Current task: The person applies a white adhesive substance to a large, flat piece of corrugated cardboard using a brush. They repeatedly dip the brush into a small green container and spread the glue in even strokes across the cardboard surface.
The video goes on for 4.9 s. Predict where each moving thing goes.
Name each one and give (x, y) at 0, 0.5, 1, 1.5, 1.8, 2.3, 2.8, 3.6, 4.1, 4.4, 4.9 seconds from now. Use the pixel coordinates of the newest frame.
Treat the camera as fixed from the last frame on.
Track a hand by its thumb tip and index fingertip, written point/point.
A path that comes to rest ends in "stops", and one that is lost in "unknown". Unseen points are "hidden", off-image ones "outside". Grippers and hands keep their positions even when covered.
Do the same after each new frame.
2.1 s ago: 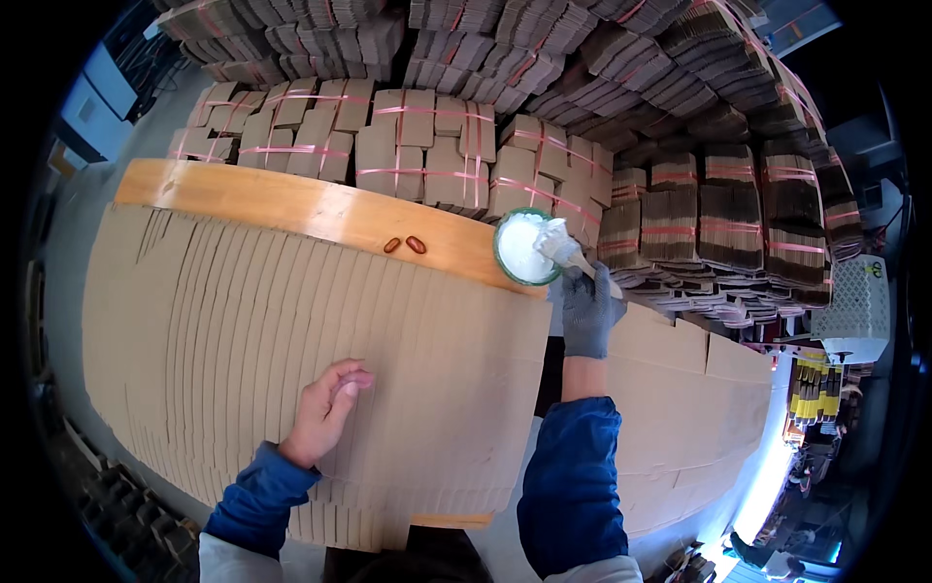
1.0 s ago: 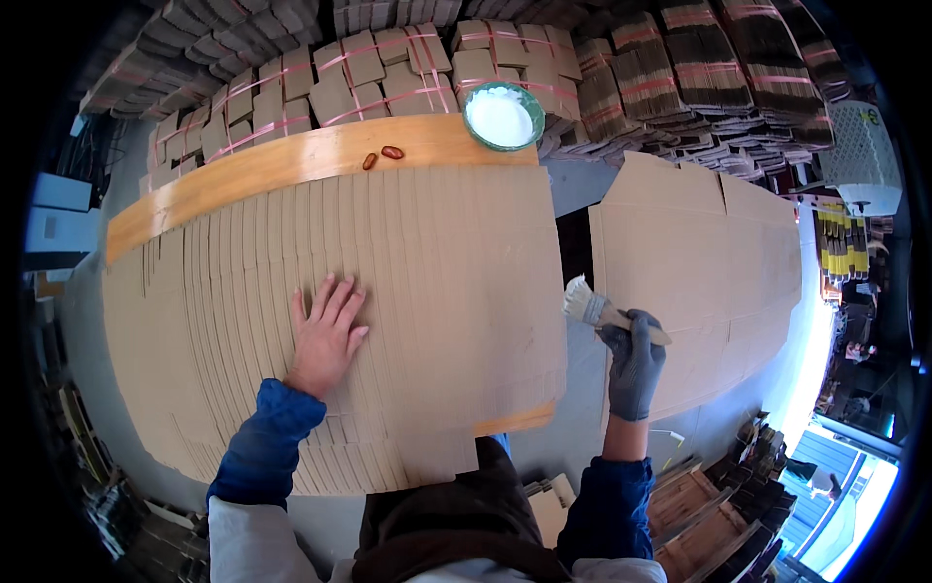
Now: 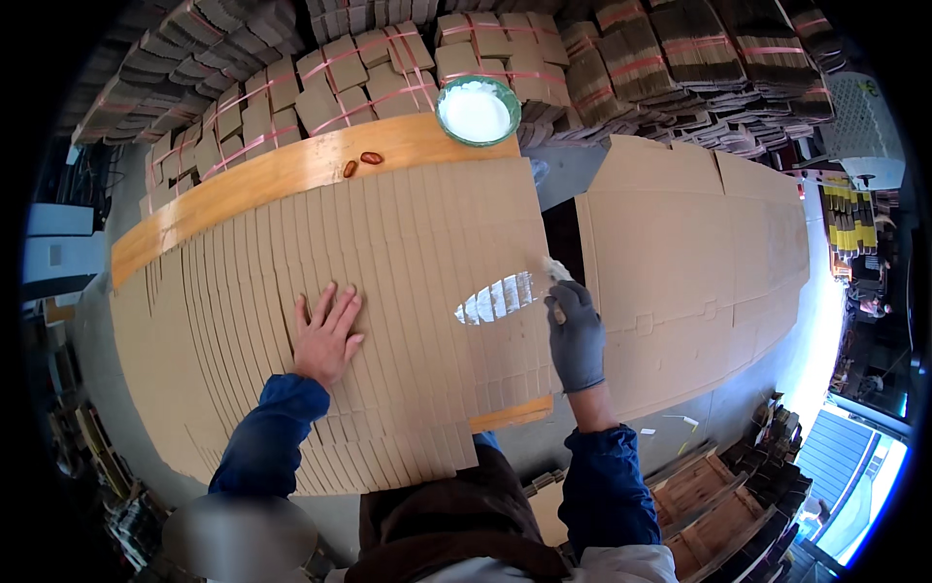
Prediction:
wooden-handled glue brush: (559, 283) (541, 249) (556, 297) (533, 361) (574, 356) (581, 375) (574, 330) (539, 251) (459, 277) (456, 270) (517, 250)
right hand: (555, 303)/(552, 291) (543, 259)/(543, 251) (554, 316)/(556, 304) (543, 370)/(547, 361) (569, 368)/(576, 357) (567, 389)/(570, 378) (569, 347)/(571, 335) (545, 264)/(544, 256) (472, 298)/(462, 285) (463, 294)/(454, 280) (520, 263)/(518, 253)

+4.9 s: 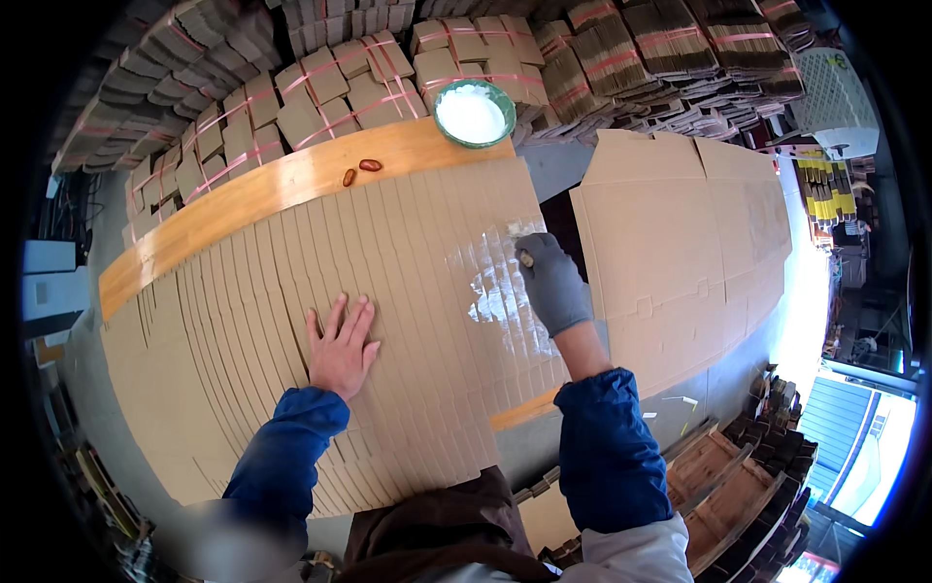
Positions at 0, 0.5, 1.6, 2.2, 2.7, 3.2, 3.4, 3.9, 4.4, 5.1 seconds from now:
wooden-handled glue brush: (523, 246) (529, 298) (520, 366) (575, 358) (549, 362) (490, 368) (506, 346) (517, 331) (581, 307) (563, 248)
right hand: (527, 259)/(524, 250) (533, 318)/(522, 301) (520, 397)/(516, 385) (563, 384)/(562, 369) (545, 390)/(542, 379) (488, 401)/(483, 391) (502, 377)/(497, 362) (516, 356)/(512, 341) (577, 322)/(579, 313) (560, 260)/(562, 252)

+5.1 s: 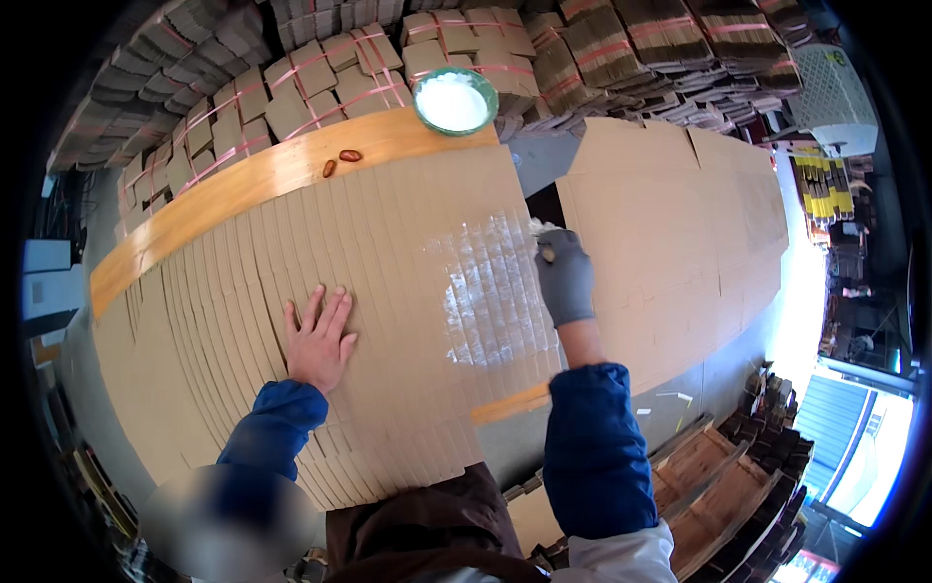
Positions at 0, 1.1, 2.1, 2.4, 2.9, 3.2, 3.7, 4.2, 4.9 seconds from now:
wooden-handled glue brush: (543, 238) (499, 231) (436, 279) (412, 378) (471, 344) (493, 354) (485, 370) (477, 101) (497, 103)
right hand: (539, 250)/(542, 242) (494, 250)/(495, 240) (463, 288)/(459, 278) (422, 382)/(419, 373) (480, 373)/(471, 351) (497, 386)/(485, 370) (492, 397)/(482, 384) (479, 97)/(485, 92) (510, 78)/(509, 80)

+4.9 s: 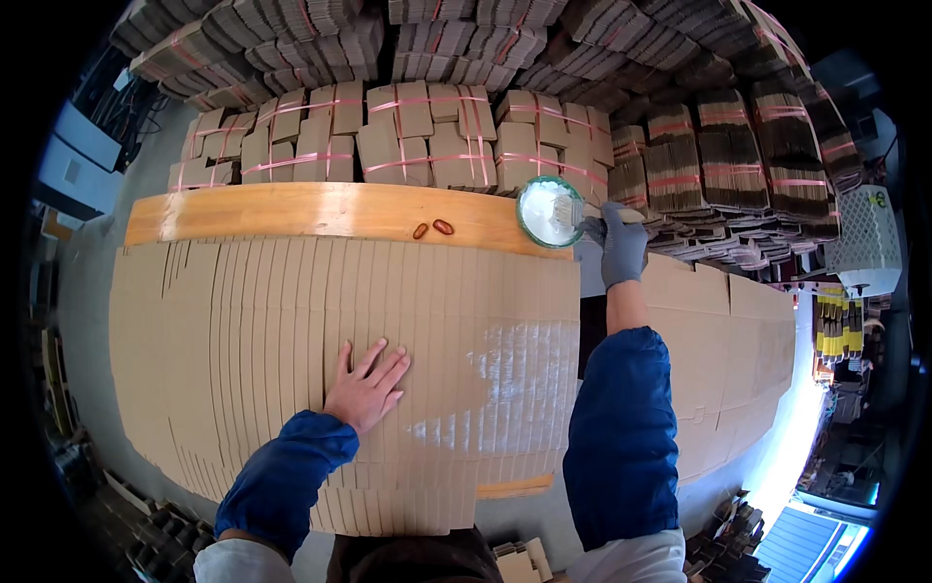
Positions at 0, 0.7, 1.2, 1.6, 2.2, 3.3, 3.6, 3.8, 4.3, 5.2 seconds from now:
wooden-handled glue brush: (587, 224) (596, 207) (592, 220) (682, 280) (541, 428) (351, 382) (479, 376) (396, 348) (531, 358) (397, 456)
right hand: (606, 206)/(604, 207) (621, 222)/(612, 222) (616, 230)/(608, 229) (685, 295)/(669, 280) (574, 436)/(564, 432) (364, 373)/(366, 370) (493, 368)/(486, 370) (415, 337)/(415, 340) (541, 346)/(534, 346) (410, 461)/(407, 462)

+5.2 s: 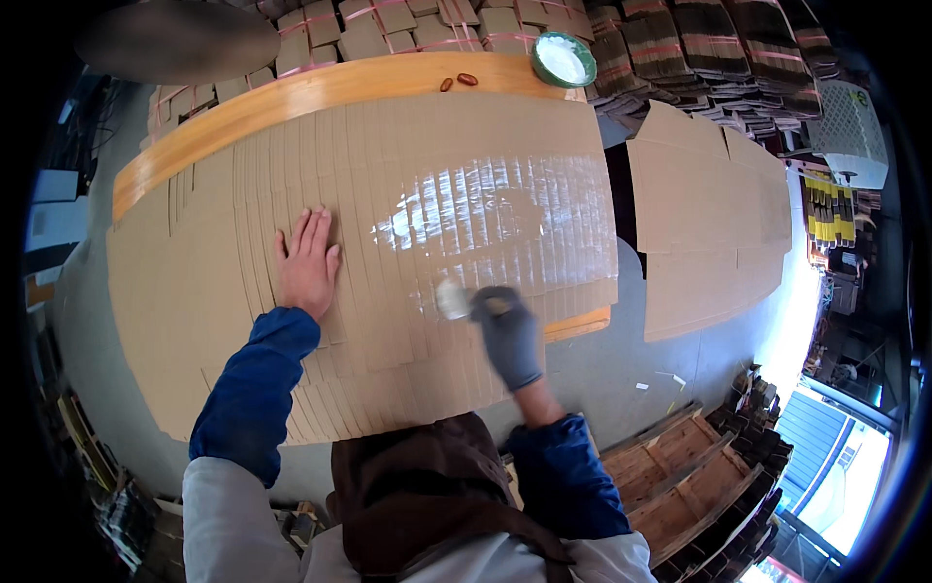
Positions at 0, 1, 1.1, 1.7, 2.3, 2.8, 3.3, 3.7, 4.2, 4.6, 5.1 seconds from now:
wooden-handled glue brush: (469, 302) (575, 211) (537, 205) (556, 199) (449, 214) (414, 175) (475, 160) (390, 229) (421, 275) (426, 266) (425, 304)
left hand: (331, 248)/(325, 213) (332, 248)/(326, 212) (327, 251)/(323, 214) (337, 247)/(330, 211) (352, 249)/(341, 209) unknown
right hand: (483, 303)/(480, 304) (586, 205)/(583, 209) (549, 201)/(546, 203) (562, 197)/(560, 194) (460, 213)/(459, 209) (424, 175)/(423, 168) (471, 153)/(471, 153) (395, 227)/(391, 220) (416, 287)/(414, 274) (433, 270)/(434, 258) (433, 316)/(430, 307)

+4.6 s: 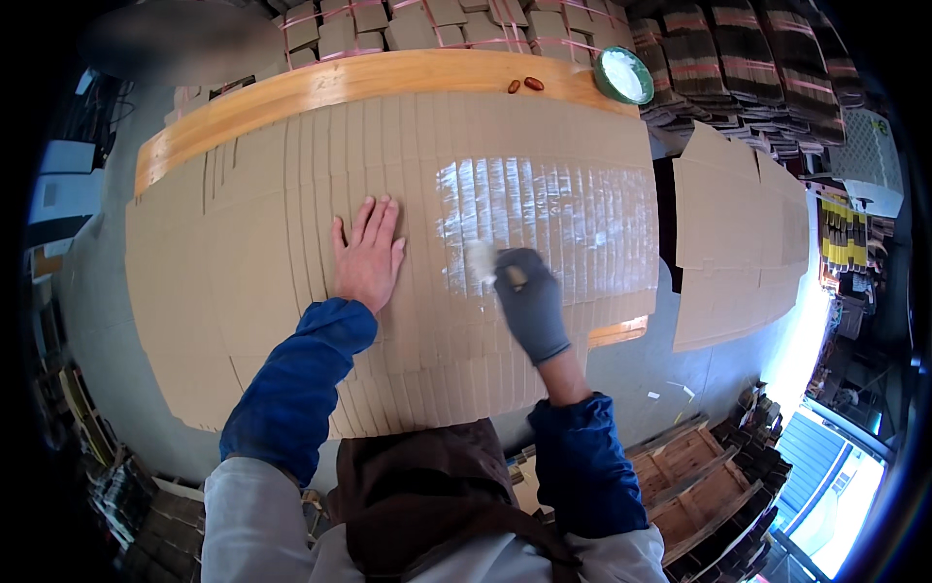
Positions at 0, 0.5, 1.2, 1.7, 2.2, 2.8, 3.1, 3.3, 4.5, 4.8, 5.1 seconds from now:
wooden-handled glue brush: (495, 268) (491, 306) (546, 313) (555, 313) (554, 310) (626, 314) (594, 314) (561, 307) (622, 251) (604, 251) (620, 249)
right hand: (502, 273)/(504, 261) (497, 318)/(497, 310) (543, 347)/(530, 332) (562, 345)/(551, 333) (563, 343)/(552, 332) (616, 334)/(622, 321) (585, 338)/(591, 328) (559, 333)/(563, 327) (618, 263)/(623, 256) (605, 262)/(611, 257) (610, 259)/(615, 256)

